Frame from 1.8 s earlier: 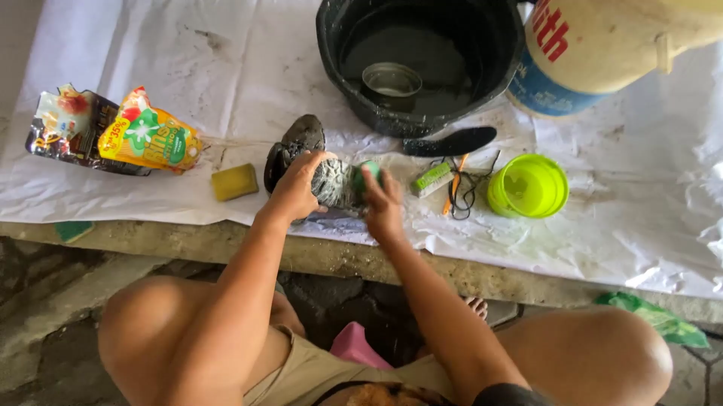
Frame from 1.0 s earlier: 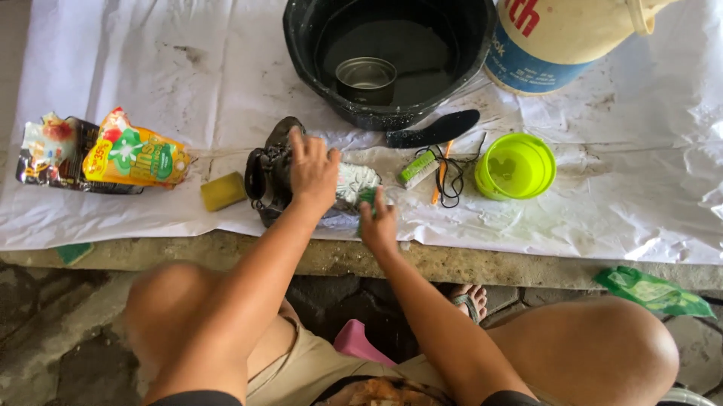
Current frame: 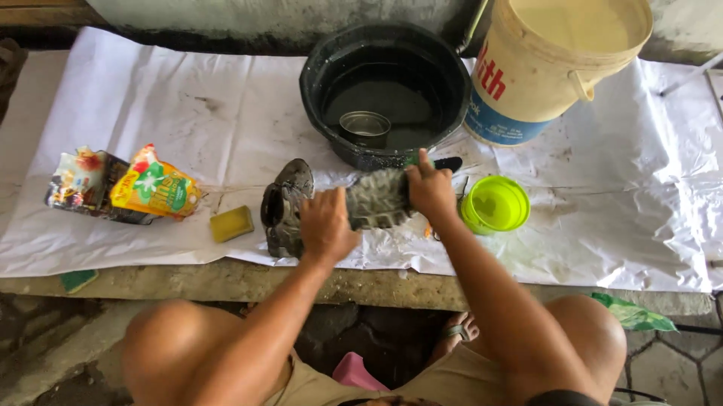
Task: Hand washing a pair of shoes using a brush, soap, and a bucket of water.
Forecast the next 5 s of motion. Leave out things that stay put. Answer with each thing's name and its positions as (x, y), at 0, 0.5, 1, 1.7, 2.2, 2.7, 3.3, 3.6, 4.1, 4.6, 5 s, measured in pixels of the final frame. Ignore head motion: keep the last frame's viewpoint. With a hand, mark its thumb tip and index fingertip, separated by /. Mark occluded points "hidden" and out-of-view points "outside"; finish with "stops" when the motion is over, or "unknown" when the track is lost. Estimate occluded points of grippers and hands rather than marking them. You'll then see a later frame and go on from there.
dark soapy hiking shoe: (359, 205) (359, 199) (361, 189) (360, 189) (359, 197) (359, 213) (362, 219) (361, 212) (361, 207) (360, 204) (367, 221)
dark green scrub brush: (416, 166) (395, 187) (376, 190) (372, 201) (413, 165) (416, 174) (403, 180) (374, 209) (372, 207) (409, 173) (400, 171)
left hand: (356, 232)/(344, 195) (352, 221)/(335, 191) (365, 217)/(341, 185) (360, 211)/(333, 181) (361, 225)/(343, 190) (359, 234)/(348, 199) (358, 242)/(352, 209) (358, 232)/(346, 203) (358, 230)/(346, 199) (361, 232)/(343, 199) (372, 227)/(336, 191)
right hand: (405, 171)/(421, 153) (372, 209)/(378, 176) (370, 206)/(370, 176) (356, 215)/(369, 184) (398, 184)/(410, 156) (370, 212)/(387, 185) (385, 194)/(400, 170) (363, 230)/(375, 196) (369, 230)/(368, 197) (395, 185)/(408, 161) (388, 192)/(405, 159)

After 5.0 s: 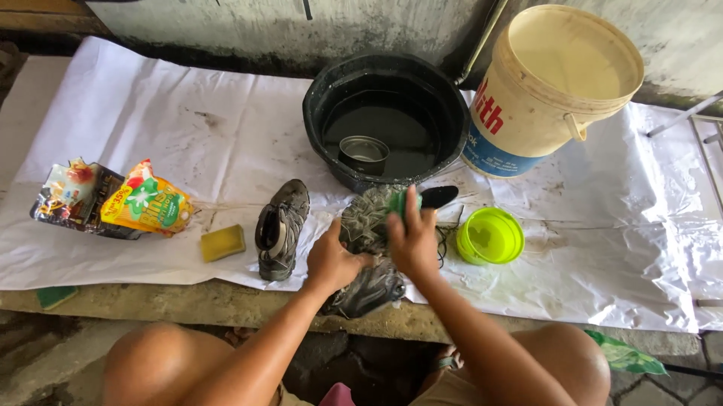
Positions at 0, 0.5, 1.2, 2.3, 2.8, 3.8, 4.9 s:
dark soapy hiking shoe: (366, 250) (371, 256) (371, 251) (341, 233) (335, 227) (338, 254) (327, 245)
dark green scrub brush: (402, 203) (406, 194) (398, 218) (351, 227) (342, 226) (326, 224) (342, 224)
left hand: (371, 257)/(335, 218) (390, 254)/(351, 227) (391, 248)/(359, 221) (326, 194)/(333, 205) (316, 201)/(319, 207) (342, 248)/(335, 227) (317, 254)/(324, 222)
right hand: (389, 223)/(407, 191) (400, 208)/(411, 183) (377, 240)/(406, 205) (351, 240)/(357, 210) (339, 246)/(349, 221) (332, 239)/(331, 217) (346, 239)/(338, 220)

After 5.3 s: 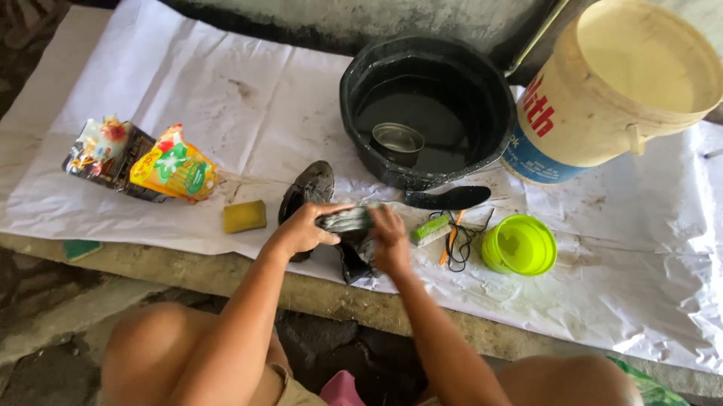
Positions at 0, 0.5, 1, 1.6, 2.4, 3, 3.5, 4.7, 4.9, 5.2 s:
dark soapy hiking shoe: (351, 235) (344, 236) (342, 234) (344, 236) (330, 232) (348, 229) (352, 232) (349, 241) (354, 234) (347, 243)
dark green scrub brush: (371, 215) (364, 216) (351, 210) (361, 219) (338, 214) (363, 205) (361, 200) (338, 211) (370, 206) (334, 213)
left hand: (341, 243)/(350, 209) (340, 228)/(333, 213) (338, 224)/(333, 210) (333, 227)/(327, 211) (329, 200)/(327, 203) (335, 220)/(339, 209) (338, 226)/(338, 206) (357, 228)/(346, 209) (350, 220)/(346, 204) (354, 227)/(343, 208)
right hand: (375, 232)/(370, 210) (367, 227)/(364, 206) (356, 224)/(353, 202) (367, 232)/(362, 211) (342, 230)/(337, 209) (371, 219)/(367, 196) (372, 215)/(364, 195) (340, 225)/(333, 214) (372, 221)/(374, 198) (344, 222)/(333, 211)

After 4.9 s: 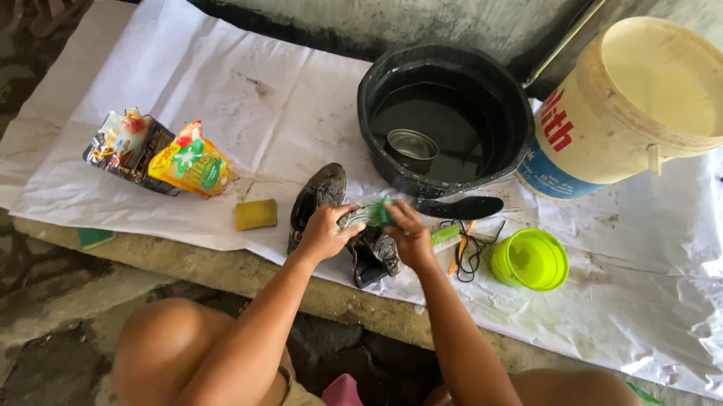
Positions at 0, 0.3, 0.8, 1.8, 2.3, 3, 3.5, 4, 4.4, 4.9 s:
dark soapy hiking shoe: (366, 240) (357, 249) (345, 244) (355, 245) (361, 218) (377, 202) (387, 226) (382, 221) (381, 230) (410, 237)
dark green scrub brush: (383, 213) (348, 219) (357, 218) (369, 222) (423, 252) (435, 270) stops
small metal pot: (412, 150) (412, 150) (412, 150) (412, 150) (412, 150) (415, 155) (442, 158) (426, 153) (464, 141) (431, 151)
left hand: (363, 227)/(359, 210) (365, 234)/(355, 214) (354, 249)/(340, 228) (350, 218)/(337, 230) (357, 194)/(329, 197) (357, 193)/(340, 190) (355, 253)/(343, 239) (392, 239)/(394, 222) (381, 242)/(381, 243) (413, 247)/(414, 246)
right hand: (383, 229)/(387, 206) (356, 228)/(346, 217) (360, 232)/(359, 211) (373, 233)/(374, 212) (418, 264)/(425, 252) (431, 166)/(447, 162) (465, 155)/(471, 147) (464, 151)/(468, 142) (489, 155)/(501, 144) (491, 180)/(487, 184)

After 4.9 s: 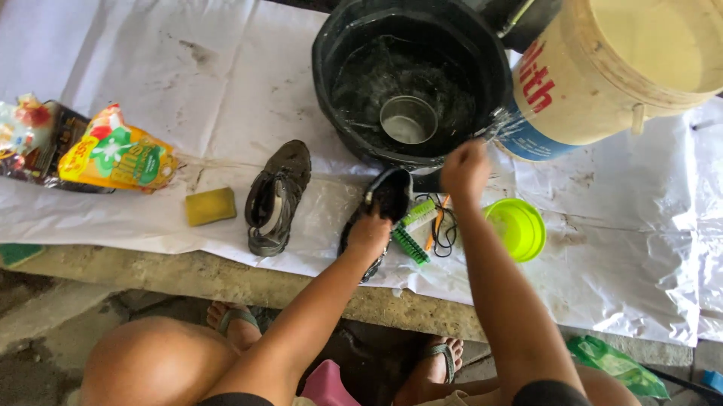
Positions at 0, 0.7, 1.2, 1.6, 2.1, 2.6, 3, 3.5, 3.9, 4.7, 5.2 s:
dark soapy hiking shoe: (378, 217) (374, 225) (374, 219) (375, 261) (366, 243) (367, 235) (356, 233) (355, 243) (358, 247) (365, 243) (361, 232)
lime green brush with white bristles: (419, 214) (517, 211) (505, 226) (443, 200) (397, 227) (354, 254) (355, 247) (391, 218) (381, 225) (350, 261) (389, 222)
left hand: (383, 227)/(384, 225) (383, 207)/(378, 207) (365, 196)/(361, 202) (384, 243)/(389, 250) (358, 236)/(374, 235) (339, 236)/(358, 239) (324, 226)/(347, 227) (347, 234)/(361, 229) (348, 239)/(375, 245) (330, 240)/(356, 252) (329, 225)/(349, 233)
right hand: (462, 150)/(458, 154) (494, 212)/(511, 209) (485, 222)/(500, 221) (448, 210)/(452, 175) (391, 237)/(408, 206) (350, 271)/(358, 238) (355, 266)/(364, 238) (362, 245)/(370, 215) (373, 239)/(381, 207) (342, 279)/(358, 241) (379, 229)/(381, 205)

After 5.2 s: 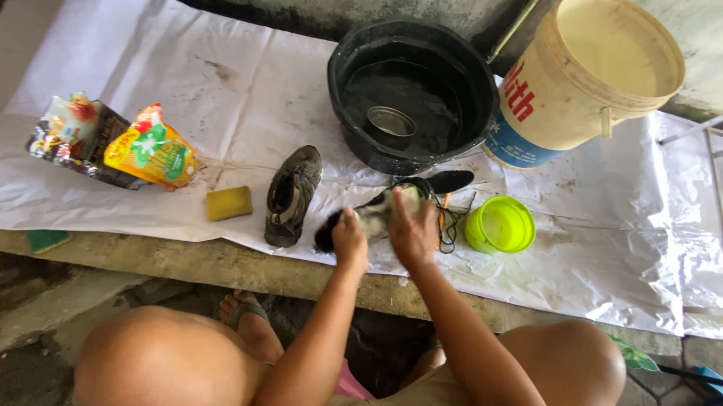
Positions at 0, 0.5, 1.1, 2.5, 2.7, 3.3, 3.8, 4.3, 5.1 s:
dark soapy hiking shoe: (375, 215) (385, 207) (373, 204) (353, 220) (358, 220) (347, 215) (335, 216) (334, 222) (341, 225)
lime green brush with white bristles: (401, 203) (386, 214) (375, 218) (357, 234) (369, 224) (346, 261) (368, 256) (376, 243) (370, 215)
left hand: (348, 208)/(363, 219) (382, 227)/(364, 222) (368, 202)/(359, 221) (340, 215)/(342, 234) (342, 222)/(331, 230) (342, 218)/(353, 224) (335, 218)/(343, 229) (342, 219)/(356, 222) (355, 212)/(353, 209)
right hand: (391, 212)/(394, 187) (378, 224)/(400, 200) (364, 231)/(385, 198) (352, 246)/(356, 211) (359, 237)/(377, 202) (337, 278)/(353, 239) (341, 277)/(361, 246) (365, 247)/(385, 226) (365, 224)/(383, 196)

